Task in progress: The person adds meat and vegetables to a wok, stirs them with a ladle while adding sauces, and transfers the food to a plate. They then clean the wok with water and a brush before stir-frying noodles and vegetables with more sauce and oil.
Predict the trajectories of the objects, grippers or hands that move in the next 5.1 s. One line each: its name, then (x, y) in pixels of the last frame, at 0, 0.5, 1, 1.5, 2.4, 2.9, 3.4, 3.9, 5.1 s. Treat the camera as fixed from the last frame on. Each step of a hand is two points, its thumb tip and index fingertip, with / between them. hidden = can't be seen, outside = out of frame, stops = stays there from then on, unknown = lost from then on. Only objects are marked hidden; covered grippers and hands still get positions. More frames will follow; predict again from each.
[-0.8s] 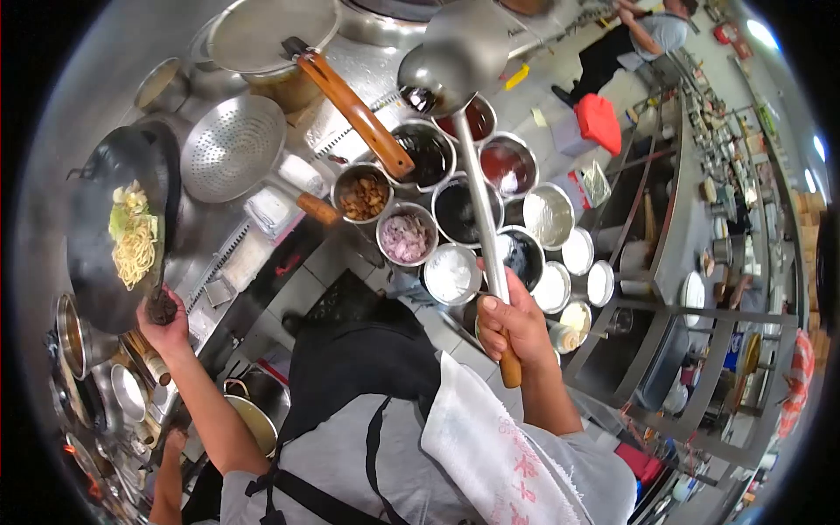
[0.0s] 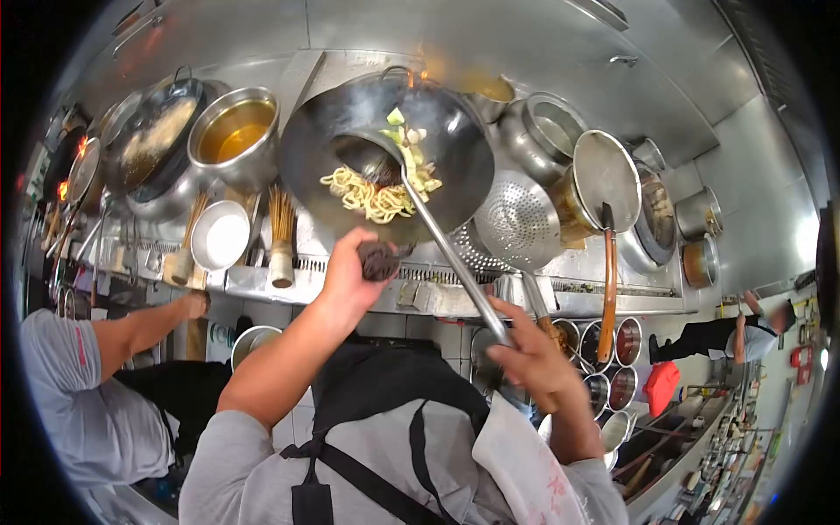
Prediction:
long steel ladle with wooden grip: (430, 226) (452, 227) (475, 214) (482, 232) (465, 206) (485, 220) (340, 353) (301, 374) (343, 378)
black wok with noodles: (387, 164) (393, 157) (388, 182) (393, 169) (391, 170) (398, 140) stops
dark brown cloth pad: (377, 260) (387, 262) (380, 316) (386, 300) (394, 299) (387, 245) (343, 461) (351, 481) (382, 478)
left hand: (373, 225)/(376, 227) (378, 245)/(383, 242) (378, 277)/(381, 269) (381, 264)/(385, 260) (388, 270)/(392, 260) (381, 221)/(391, 226) (346, 453)/(343, 449) (367, 482)/(350, 485) (396, 477)/(374, 479)
right hand: (491, 349)/(490, 298) (499, 315)/(497, 265) (510, 283)/(510, 240) (514, 297)/(509, 253) (493, 303)/(500, 260) (484, 300)/(488, 270) (416, 381)/(396, 362) (331, 382)/(321, 367) (385, 381)/(359, 391)

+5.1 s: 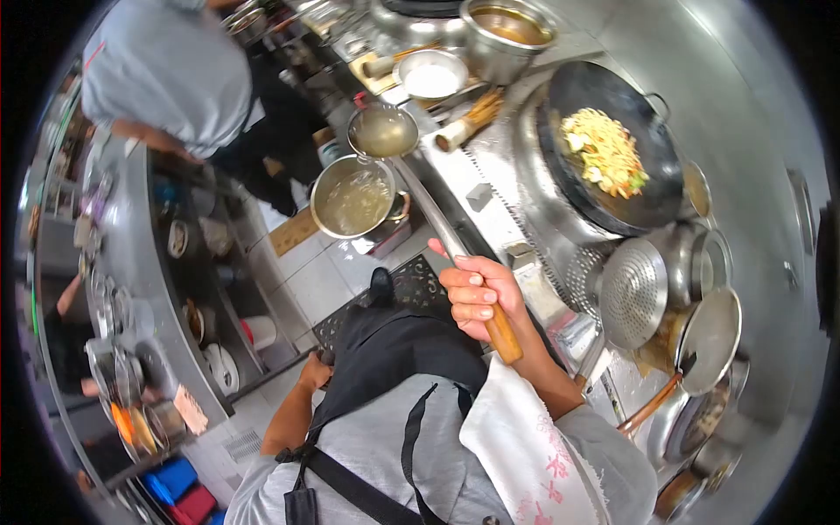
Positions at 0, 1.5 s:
left hand: (336, 368)/(319, 351) (331, 349)/(321, 329)
right hand: (462, 259)/(435, 243) (445, 290)/(453, 259)

